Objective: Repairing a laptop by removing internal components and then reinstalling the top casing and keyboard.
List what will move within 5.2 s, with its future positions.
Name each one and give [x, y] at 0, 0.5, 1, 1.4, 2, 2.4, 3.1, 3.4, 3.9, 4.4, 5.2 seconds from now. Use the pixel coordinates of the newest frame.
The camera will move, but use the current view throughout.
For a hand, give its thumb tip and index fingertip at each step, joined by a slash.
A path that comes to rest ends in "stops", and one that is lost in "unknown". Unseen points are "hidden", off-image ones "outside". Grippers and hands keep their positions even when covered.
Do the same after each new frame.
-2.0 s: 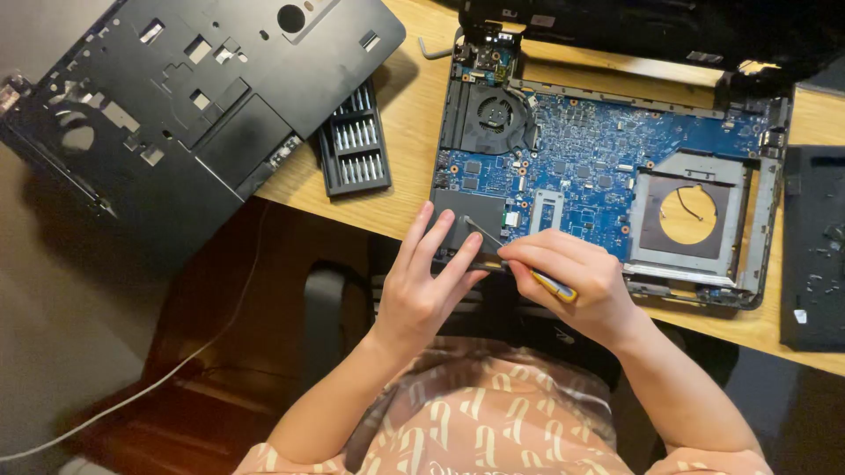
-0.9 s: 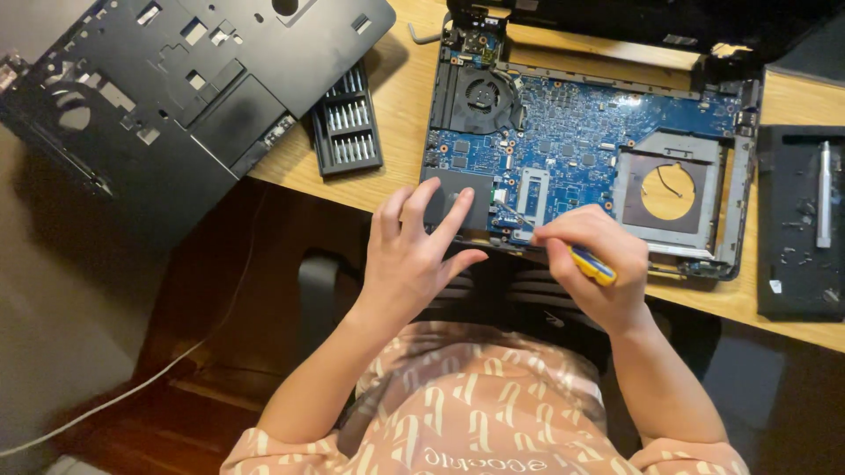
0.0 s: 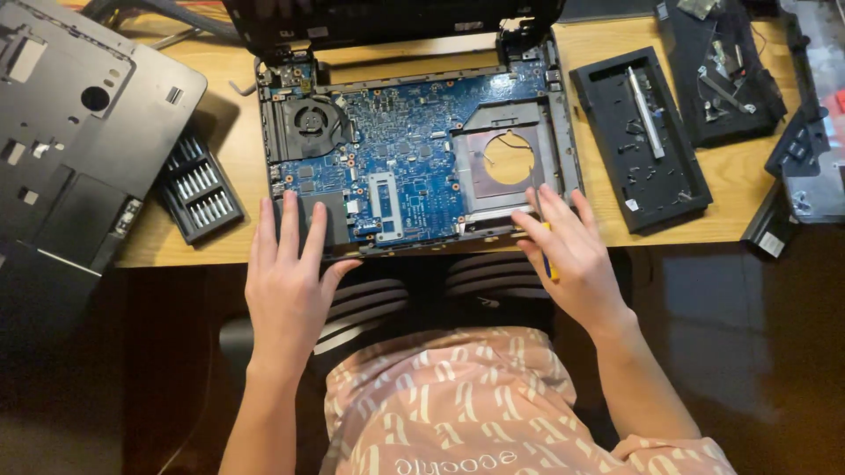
yellow and blue screwdriver: [548, 251] [599, 186] [601, 159] [601, 159] [601, 159] [601, 159] [601, 159] [601, 159] hidden hidden hidden
black laptop palmrest top casing: [59, 158] [59, 158] [59, 158] [59, 158] [59, 158] [59, 158] [59, 158] [59, 158] [31, 300] [336, 208] [512, 107]
laptop keyboard with bezel frame: [816, 112] [816, 112] [816, 112] [816, 112] outside outside [825, 57] stops
left hand: [354, 262]/[318, 206] [371, 265]/[345, 281] [431, 298]/[432, 295] [511, 268]/[503, 216] [514, 329]/[550, 305] [529, 334]/[562, 318] [337, 243]/[325, 256] [14, 317]/outside [25, 384]/[50, 384] [161, 349]/[173, 320] [286, 201]/[279, 176]
right hand: [531, 235]/[528, 203] [591, 192]/[606, 163] [526, 265]/[502, 252] [600, 291]/[533, 269] [831, 221]/[840, 179] [809, 212]/[821, 190] [724, 207]/[740, 193] [621, 204]/[615, 198] [593, 192]/[586, 193] [611, 225]/[573, 180] [725, 97]/[718, 94]

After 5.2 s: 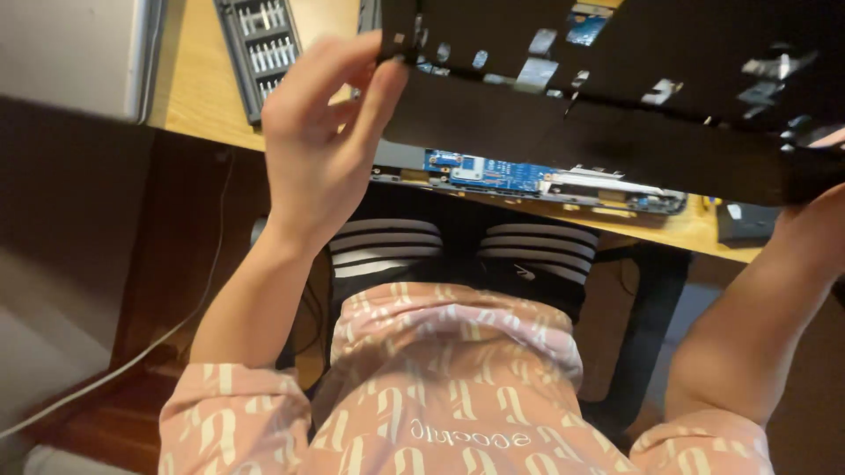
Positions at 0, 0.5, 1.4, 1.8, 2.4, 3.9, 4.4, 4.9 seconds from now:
black laptop palmrest top casing: [607, 86] [576, 77] [730, 38] [728, 40] [659, 89] [657, 104] [647, 110] [564, 20]
left hand: [399, 77]/[398, 48] [377, 79]/[384, 49] [711, 213]/[705, 93] [733, 220]/[737, 51] [568, 216]/[556, 125] [452, 179]/[463, 163] [436, 176]/[446, 158] [356, 78]/[342, 19]
right hand: [820, 144]/[811, 141] [792, 75]/[784, 55] [730, 113]/[697, 121] [726, 119]/[690, 130] [740, 139]/[740, 120] outside/[834, 116] outside/[777, 205] [734, 105]/[772, 52]

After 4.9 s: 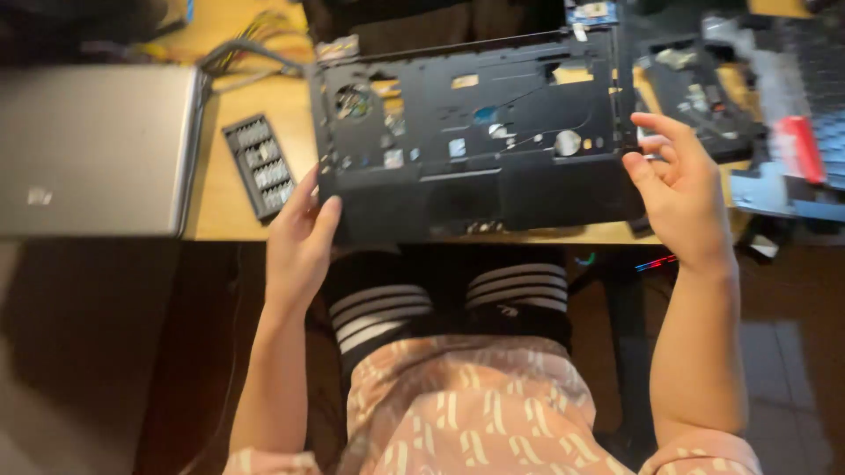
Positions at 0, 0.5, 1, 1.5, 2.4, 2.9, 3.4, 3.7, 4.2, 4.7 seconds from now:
yellow and blue screwdriver: hidden hidden hidden [607, 175] [607, 175] [607, 175] [614, 177] [622, 155] [615, 178] [608, 200]
black laptop palmrest top casing: [473, 136] [453, 146] [447, 151] [440, 152] [453, 154] [467, 153] stops
left hand: [337, 203]/[322, 164] [357, 200]/[330, 165] [358, 202]/[334, 172] [387, 227]/[384, 197] [397, 250]/[389, 198] [527, 250]/[532, 227] [554, 242]/[565, 221] [567, 239]/[569, 214] [569, 243]/[582, 204] [570, 245]/[582, 209]
right hand: [628, 161]/[638, 120] [589, 182]/[592, 155] [594, 188]/[591, 160] [548, 209]/[554, 184] [551, 238]/[551, 224] [568, 238]/[576, 231] [610, 194]/[626, 185] [630, 162]/[646, 164] [607, 181]/[622, 177] [604, 218]/[620, 189]

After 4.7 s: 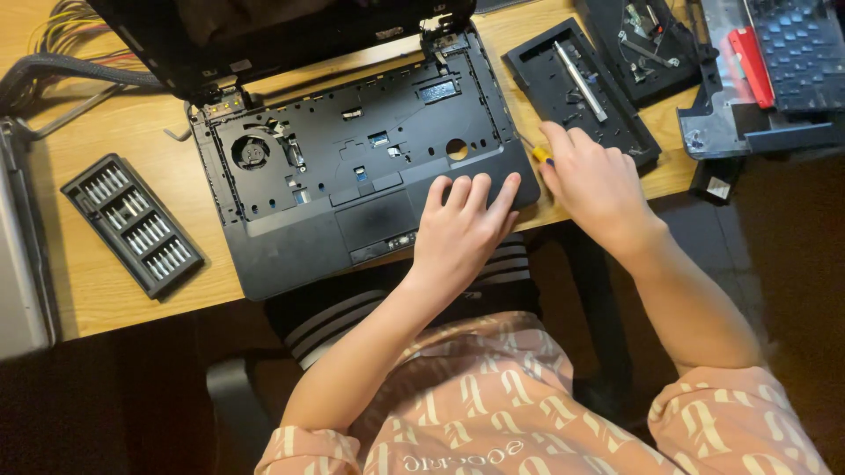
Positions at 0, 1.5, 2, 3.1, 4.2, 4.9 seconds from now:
yellow and blue screwdriver: [539, 153] [500, 63] [493, 19] [513, 67] [545, 163] [538, 197]
left hand: [512, 215]/[513, 174] [506, 221]/[509, 178] [506, 221]/[507, 180] [505, 221]/[506, 180] [494, 226]/[484, 204] [458, 235]/[451, 212]
right hand: [540, 170]/[548, 135] [493, 72]/[505, 59] [480, 36]/[492, 24] [501, 85]/[513, 75] [529, 172]/[541, 158] [520, 203]/[534, 186]

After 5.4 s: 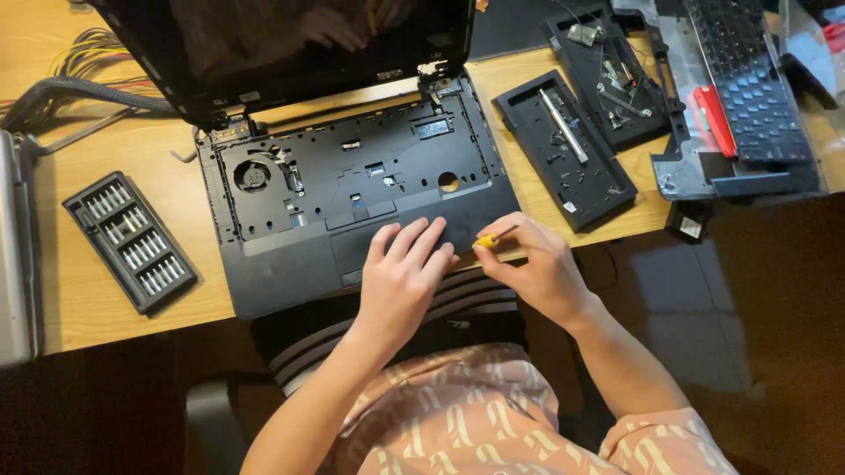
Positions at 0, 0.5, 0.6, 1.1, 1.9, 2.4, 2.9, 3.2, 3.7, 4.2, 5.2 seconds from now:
yellow and blue screwdriver: [487, 241] [576, 203] [562, 209] [564, 216] [494, 238] [471, 247] [447, 251] [428, 258] [362, 271] [335, 289] [262, 299]
left hand: [451, 259]/[445, 245] [441, 291]/[441, 258] [441, 294]/[444, 261] [484, 259]/[489, 222] [403, 312]/[410, 277] [345, 310]/[342, 298] [325, 310]/[326, 299] [320, 312]/[324, 298] [320, 316]/[327, 294] [295, 313]/[284, 302] [280, 315]/[198, 303]
right hand: [484, 247]/[495, 232] [558, 205]/[574, 191] [546, 216]/[556, 200] [552, 222]/[561, 208] [487, 246]/[489, 229] [465, 255]/[463, 240] [442, 259]/[440, 243] [422, 271]/[424, 254] [362, 282]/[358, 264] [337, 306]/[332, 286] [278, 318]/[260, 291]

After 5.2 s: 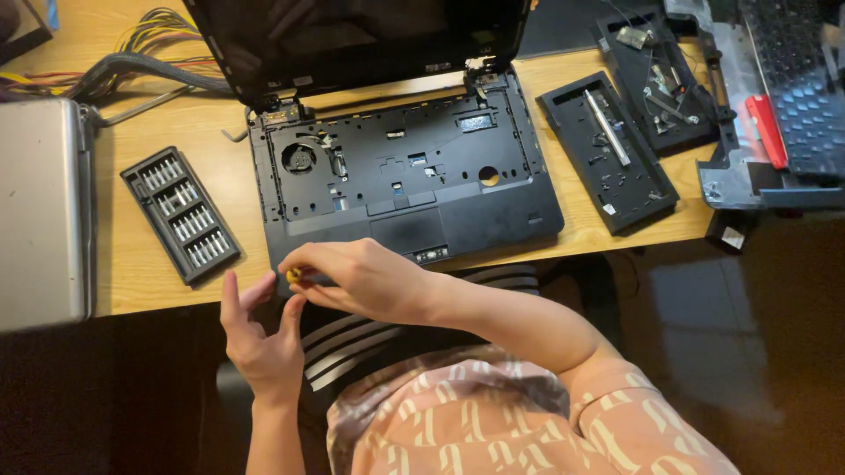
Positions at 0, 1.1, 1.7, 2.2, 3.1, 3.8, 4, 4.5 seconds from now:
yellow and blue screwdriver: [293, 274] [247, 236] [237, 183] [236, 145] [307, 69] [388, 96] [408, 98] [463, 105]
left hand: [303, 295]/[228, 274] [302, 293]/[262, 282] [299, 295]/[278, 285] [299, 296]/[283, 286] [290, 298]/[282, 287] [320, 293]/[307, 281] [361, 294]/[354, 276] [361, 292]/[359, 274]
right hand: [307, 295]/[292, 266] [248, 253]/[244, 228] [239, 201]/[240, 179] [233, 160]/[238, 136] [304, 93]/[309, 77] [388, 110]/[390, 96] [404, 109]/[406, 95] [459, 121]/[467, 104]

